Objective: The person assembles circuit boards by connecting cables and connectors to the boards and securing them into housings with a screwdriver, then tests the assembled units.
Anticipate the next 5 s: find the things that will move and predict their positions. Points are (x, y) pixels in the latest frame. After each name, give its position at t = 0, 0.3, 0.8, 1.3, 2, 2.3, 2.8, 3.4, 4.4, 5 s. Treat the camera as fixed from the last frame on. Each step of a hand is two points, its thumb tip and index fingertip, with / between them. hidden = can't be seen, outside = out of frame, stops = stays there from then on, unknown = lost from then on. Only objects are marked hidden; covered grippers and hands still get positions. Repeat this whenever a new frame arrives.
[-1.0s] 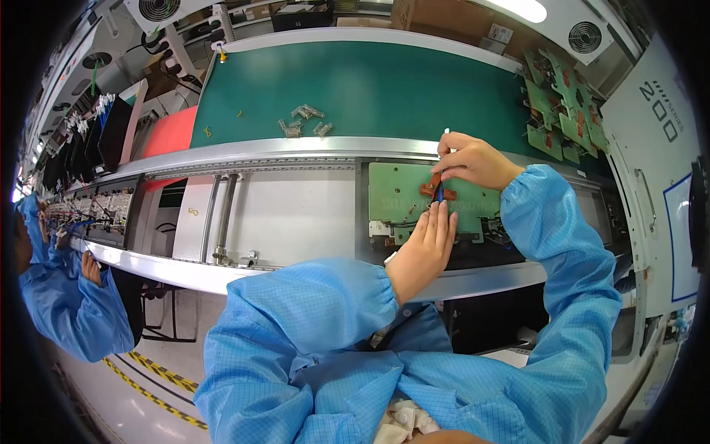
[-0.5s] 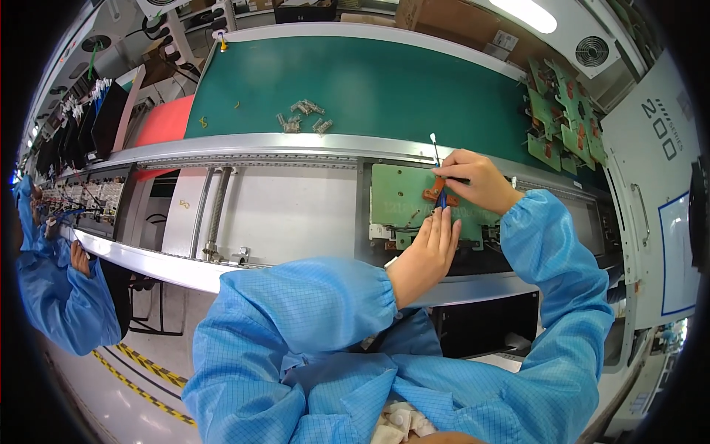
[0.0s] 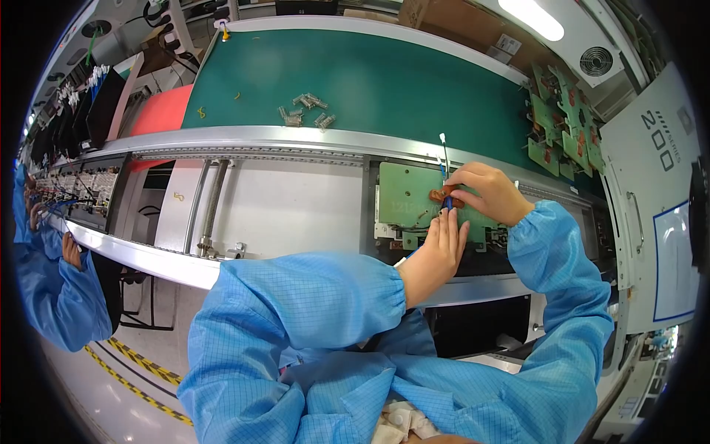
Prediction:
blue cable with white connectors: (448, 203) (448, 203) (456, 221) (456, 215) (455, 214) (453, 214) (447, 206) stops
left hand: (447, 251)/(463, 222) (448, 248)/(463, 221) (442, 291)/(458, 262) (397, 247)/(405, 231) (419, 259)/(414, 250) (405, 213)/(401, 209) (329, 168)/(335, 174) (317, 180)/(322, 190) (312, 179)/(316, 188) (304, 184)/(295, 197)
right hand: (456, 199)/(453, 186) (456, 200)/(459, 189) (462, 148)/(462, 136) (454, 147)/(449, 134) (469, 170)/(461, 153) (477, 249)/(463, 249) (421, 236)/(409, 241) (442, 229)/(421, 242) (431, 272)/(427, 270) (301, 266)/(311, 230)

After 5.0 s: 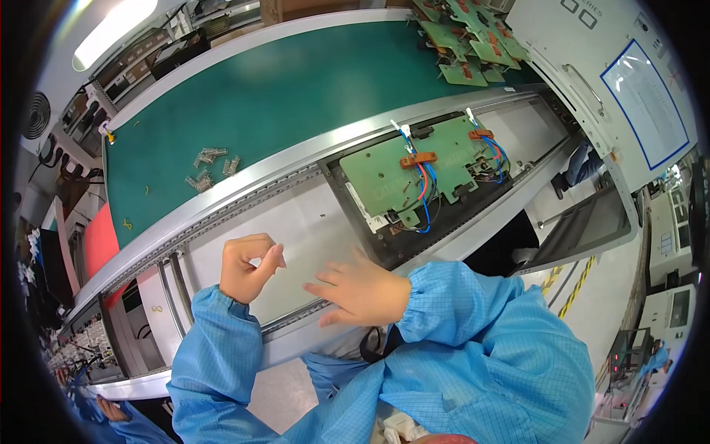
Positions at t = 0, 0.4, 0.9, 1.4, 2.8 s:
black carrier tray with green boards: (429, 179) (440, 174) (483, 154) (512, 122) (521, 144)
blue cable with white connectors: (429, 183) (438, 177) (482, 158) (515, 125) (529, 144)
left hand: (278, 249)/(278, 266) (280, 249)/(279, 267) (287, 252)/(285, 271) (275, 237)/(269, 257) (263, 245)/(257, 254)
right hand: (325, 324)/(311, 283) (325, 300)/(327, 261) (388, 239)/(390, 216) (443, 173)/(450, 164) (529, 99)/(520, 90)

